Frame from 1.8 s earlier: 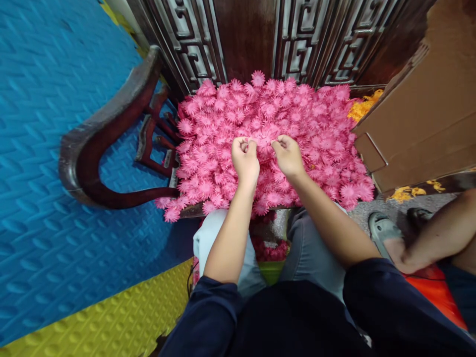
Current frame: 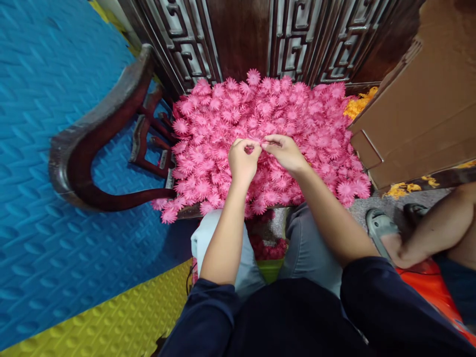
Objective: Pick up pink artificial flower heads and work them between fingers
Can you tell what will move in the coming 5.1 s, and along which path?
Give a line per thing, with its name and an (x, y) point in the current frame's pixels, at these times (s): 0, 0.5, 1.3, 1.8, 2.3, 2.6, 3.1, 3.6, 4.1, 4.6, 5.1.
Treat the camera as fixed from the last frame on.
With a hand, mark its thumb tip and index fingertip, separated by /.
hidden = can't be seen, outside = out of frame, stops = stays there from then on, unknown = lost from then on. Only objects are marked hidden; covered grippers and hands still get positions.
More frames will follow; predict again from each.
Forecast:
pink artificial flower head: (261, 143) (262, 140) (295, 129) (266, 144) (264, 135) (259, 137) (264, 138) (271, 137) (275, 135) (253, 140) (258, 137)
bunch of pink artificial flower layers: (250, 148) (248, 145) (243, 142) (239, 141) (245, 142) (244, 144) (236, 139) (219, 138) (235, 141) (241, 144) (242, 146)
right hand: (262, 145)/(261, 142) (265, 142)/(265, 140) (300, 130)/(296, 133) (271, 139)/(273, 144) (265, 134)/(267, 139) (257, 138)/(264, 148) (268, 137)/(270, 148) (277, 136)/(277, 144) (280, 134)/(278, 138) (250, 146)/(251, 144) (262, 140)/(261, 140)

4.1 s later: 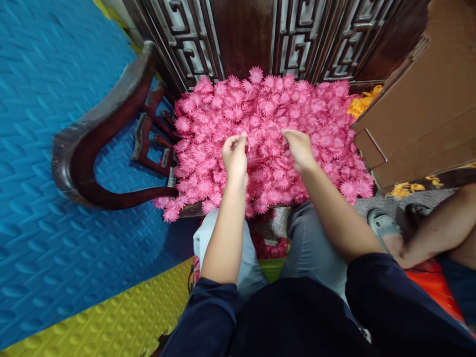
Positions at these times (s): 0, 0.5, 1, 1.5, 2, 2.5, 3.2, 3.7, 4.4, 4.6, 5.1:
pink artificial flower head: (277, 134) (256, 138) (261, 135) (266, 133) (266, 132) (265, 131) (264, 131) (264, 133) (281, 130) (286, 132) (276, 142)
bunch of pink artificial flower layers: (238, 140) (244, 142) (245, 144) (248, 143) (248, 142) (250, 143) (250, 144) (250, 142) (254, 134) (220, 135) (261, 151)
left hand: (244, 132)/(243, 142) (254, 132)/(254, 135) (258, 134)/(258, 136) (262, 135)/(262, 137) (262, 133)/(261, 136) (267, 133)/(265, 136) (265, 136)/(265, 142) (265, 133)/(265, 143) (248, 139)/(249, 141) (221, 139)/(221, 137) (282, 147)/(278, 147)
right hand: (283, 132)/(281, 136) (253, 145)/(254, 143) (265, 138)/(264, 139) (266, 137)/(268, 143) (263, 137)/(269, 140) (266, 136)/(268, 140) (267, 135)/(268, 139) (267, 135)/(269, 139) (288, 122)/(284, 131) (292, 121)/(288, 126) (272, 129)/(270, 136)

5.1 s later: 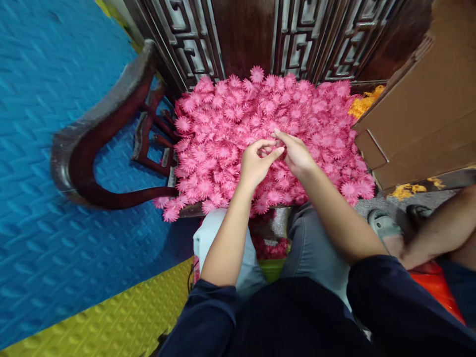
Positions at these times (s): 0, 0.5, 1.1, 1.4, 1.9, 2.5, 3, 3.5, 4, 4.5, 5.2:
pink artificial flower head: (277, 142) (267, 144) (269, 133) (270, 132) (270, 133) (265, 138) (260, 143) (270, 136) (264, 145) (268, 138) (257, 140)
bunch of pink artificial flower layers: (262, 151) (248, 145) (253, 145) (254, 145) (255, 145) (250, 147) (244, 146) (225, 137) (240, 140) (252, 146) (236, 139)
left hand: (283, 147)/(279, 147) (255, 141)/(260, 141) (266, 141)/(263, 131) (267, 142)/(263, 131) (266, 145)/(265, 136) (260, 143)/(262, 142) (249, 145)/(252, 146) (225, 136)/(228, 139) (252, 140)/(245, 129) (266, 140)/(265, 138) (243, 128)/(246, 135)
right hand: (273, 129)/(271, 136) (266, 138)/(271, 143) (264, 139)/(270, 144) (264, 141)/(269, 145) (262, 138)/(270, 147) (262, 142)/(265, 144) (261, 143)/(264, 146) (270, 137)/(276, 141) (268, 140)/(273, 145) (269, 133)/(268, 139) (262, 138)/(265, 141)

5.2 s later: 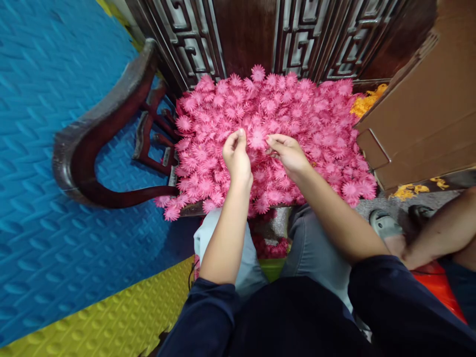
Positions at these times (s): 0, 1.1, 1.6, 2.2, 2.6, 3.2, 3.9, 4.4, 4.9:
pink artificial flower head: (258, 139) (271, 138) (277, 141) (263, 138) (261, 139) (275, 141) (273, 142) (272, 144) (263, 140)
bunch of pink artificial flower layers: (237, 138) (256, 144) (251, 144) (243, 142) (249, 141) (231, 138) (260, 148) (258, 149) (243, 142)
left hand: (244, 127)/(247, 134) (273, 141)/(268, 135) (260, 140)/(262, 139) (256, 133)/(254, 138) (261, 129)/(262, 139) (232, 124)/(235, 135) (274, 147)/(271, 141) (272, 145)/(271, 149) (249, 128)/(251, 139)
right hand: (263, 138)/(266, 140) (270, 135)/(273, 137) (281, 142)/(284, 143) (267, 139)/(266, 136) (260, 140)/(261, 139) (274, 132)/(278, 135) (270, 131)/(272, 139) (268, 129)/(272, 142) (270, 124)/(269, 139)

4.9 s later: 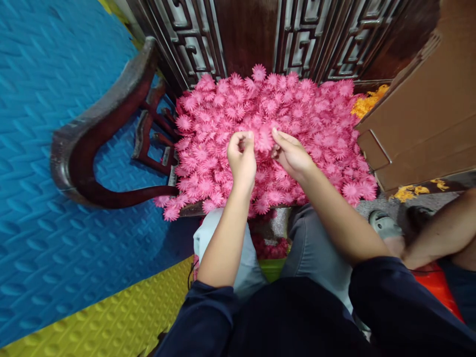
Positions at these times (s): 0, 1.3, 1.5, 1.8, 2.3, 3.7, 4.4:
bunch of pink artificial flower layers: (244, 142) (243, 142) (253, 146) (251, 146) (230, 140) (246, 141) (255, 145)
left hand: (250, 128)/(252, 139) (253, 135)/(251, 132) (268, 144)/(268, 139) (265, 141)/(264, 145) (233, 126)/(234, 134) (255, 131)/(255, 138) (267, 142)/(266, 140)
right hand: (271, 124)/(270, 139) (268, 136)/(272, 141) (268, 137)/(269, 141) (267, 136)/(268, 142) (274, 140)/(274, 142) (274, 138)/(273, 142) (274, 136)/(271, 139)

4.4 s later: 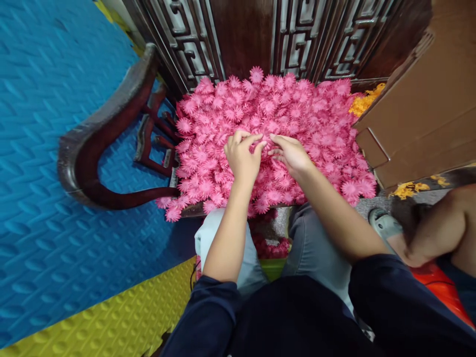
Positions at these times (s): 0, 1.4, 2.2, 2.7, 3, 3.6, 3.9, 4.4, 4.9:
pink artificial flower head: (266, 141) (267, 141) (268, 140) (267, 141) (270, 143) (268, 143) (270, 143) (278, 135) (271, 136)
bunch of pink artificial flower layers: (253, 146) (254, 146) (254, 144) (255, 145) (258, 145) (256, 143) (257, 145) (226, 139) (257, 146)
left hand: (264, 142)/(263, 140) (266, 142)/(261, 150) (264, 138)/(263, 142) (261, 143)/(264, 144) (265, 145)/(265, 146) (258, 145)/(262, 142) (262, 142)/(262, 142) (230, 135)/(229, 135) (268, 142)/(266, 136)
right hand: (270, 136)/(268, 140) (267, 132)/(267, 141) (273, 136)/(271, 136) (269, 128)/(266, 136) (270, 130)/(270, 140) (272, 134)/(273, 139) (272, 140)/(273, 140) (280, 143)/(283, 137) (274, 141)/(275, 138)

